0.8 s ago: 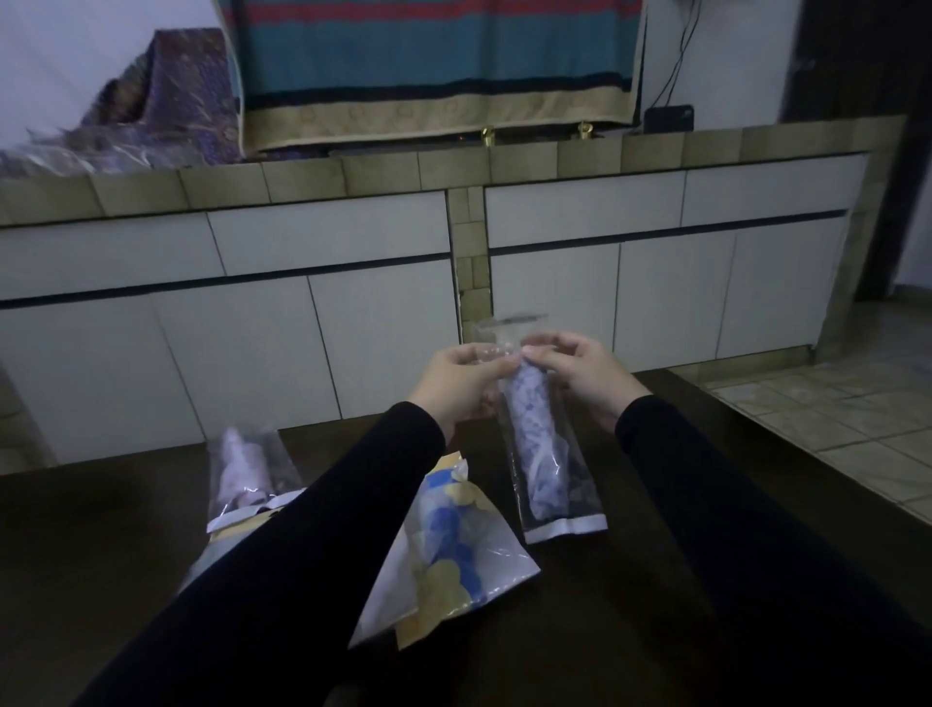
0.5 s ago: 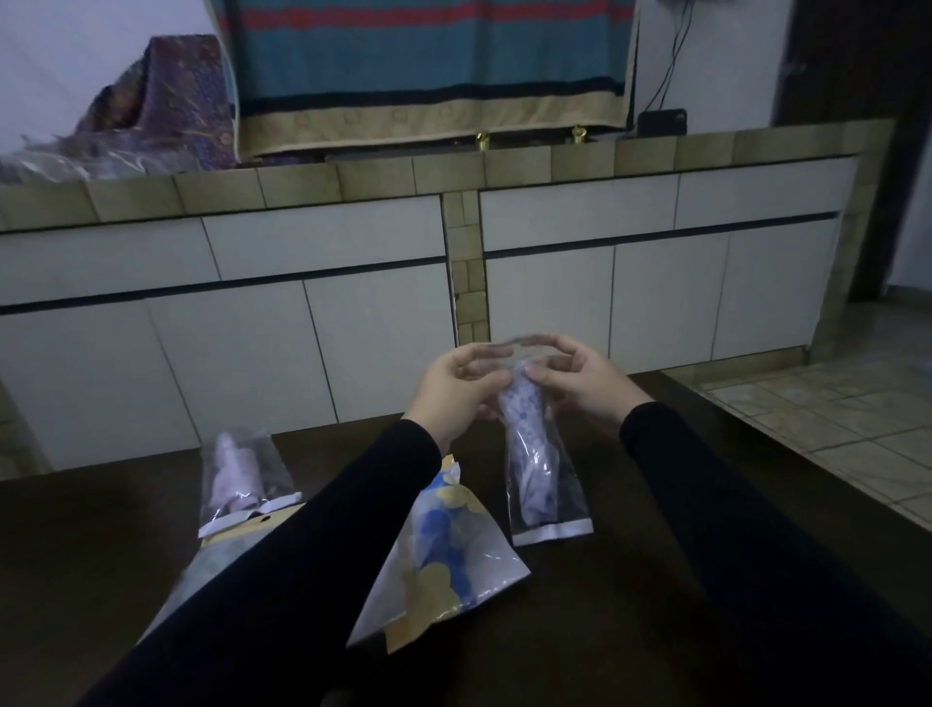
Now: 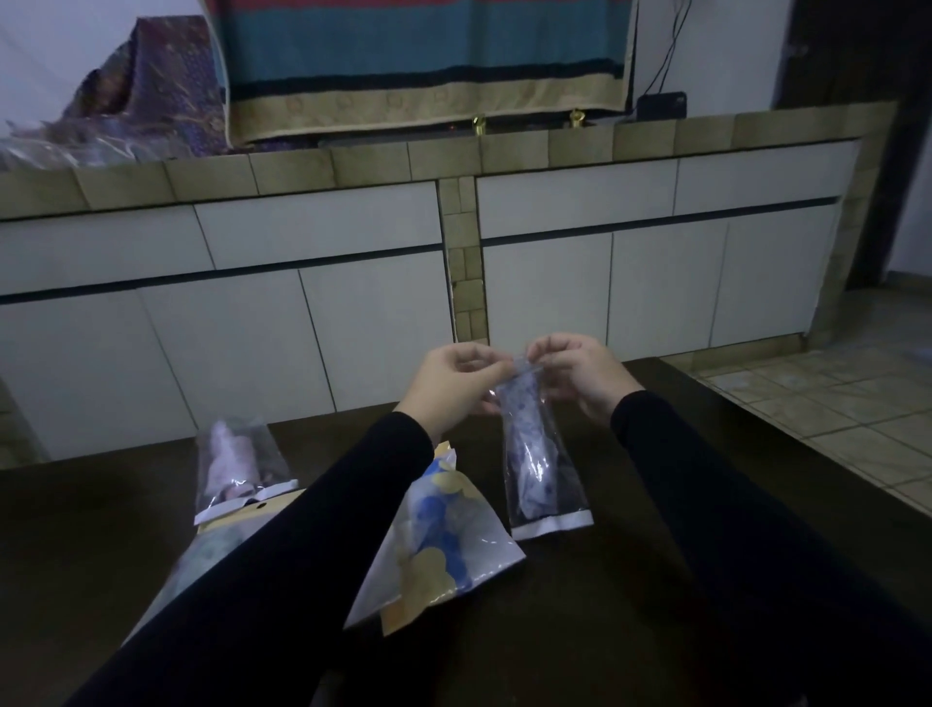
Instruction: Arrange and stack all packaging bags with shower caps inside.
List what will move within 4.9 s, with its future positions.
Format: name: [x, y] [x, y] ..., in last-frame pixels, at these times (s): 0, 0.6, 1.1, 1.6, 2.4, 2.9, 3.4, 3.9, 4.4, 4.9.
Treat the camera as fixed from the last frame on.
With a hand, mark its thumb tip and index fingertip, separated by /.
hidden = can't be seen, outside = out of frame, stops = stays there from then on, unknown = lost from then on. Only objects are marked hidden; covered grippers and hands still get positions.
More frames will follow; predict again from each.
clear bag with purple patterned shower cap: [536, 449] [527, 415] [491, 360] [509, 442] [497, 464] [488, 481] stops
clear bag with pink shower cap: [237, 466] [237, 466] [237, 466] [237, 466] [237, 466] [224, 468] [227, 418] [253, 412] [239, 438] [234, 453]
left hand: [516, 367]/[510, 368] [498, 343]/[489, 333] [481, 396]/[495, 387] [488, 492]/[444, 467] [403, 442]/[400, 421] [201, 445]/[190, 445] [213, 415]/[194, 391] [228, 372]/[210, 309] [210, 374]/[214, 347] [217, 371]/[231, 356]
right hand: [536, 355]/[527, 364] [516, 347]/[521, 320] [516, 350]/[509, 376] [537, 440]/[548, 443] [426, 473]/[449, 472] [235, 448]/[259, 454] [235, 422]/[257, 388] [222, 359]/[250, 346] [220, 370]/[233, 349] [232, 362]/[232, 360]

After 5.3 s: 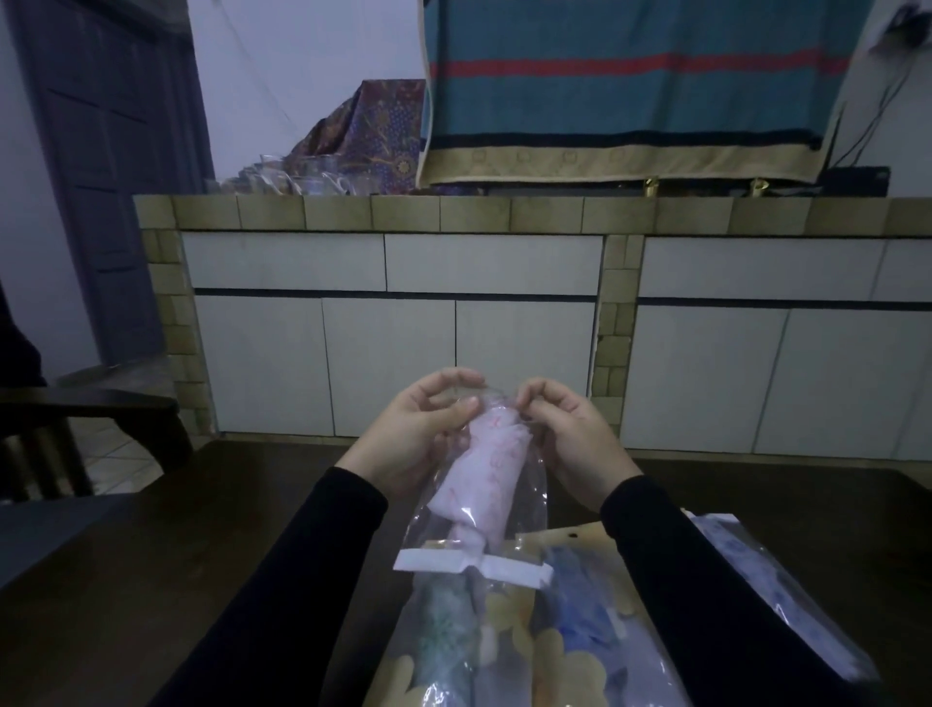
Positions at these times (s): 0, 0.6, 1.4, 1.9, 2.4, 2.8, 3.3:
clear bag with pink shower cap: [482, 485] [479, 502] [505, 390] [493, 434] [416, 553] [418, 556] [446, 540]
yellow floral bag with green shower cap: [454, 644] [454, 644] [454, 644] [454, 644] [457, 666] [490, 596] [515, 573]
yellow floral bag with light blue shower cap: [594, 627] [594, 627] [594, 627] [594, 627] [594, 627] [587, 620] [594, 590]
yellow floral bag with dark blue shower cap: [714, 612] [714, 612] [714, 612] [714, 612] [714, 612] [714, 612] [730, 589]
left hand: [483, 408]/[486, 389] [497, 408]/[461, 404] [498, 394]/[496, 389] [494, 456]/[468, 433] [390, 561]/[389, 523] [462, 596]/[426, 559] [494, 594]/[455, 560]
right hand: [517, 403]/[514, 411] [521, 411]/[504, 411] [542, 360]/[532, 401] [515, 466]/[522, 450] [467, 640]/[500, 549] [536, 573]/[561, 542] [549, 550]/[571, 525]

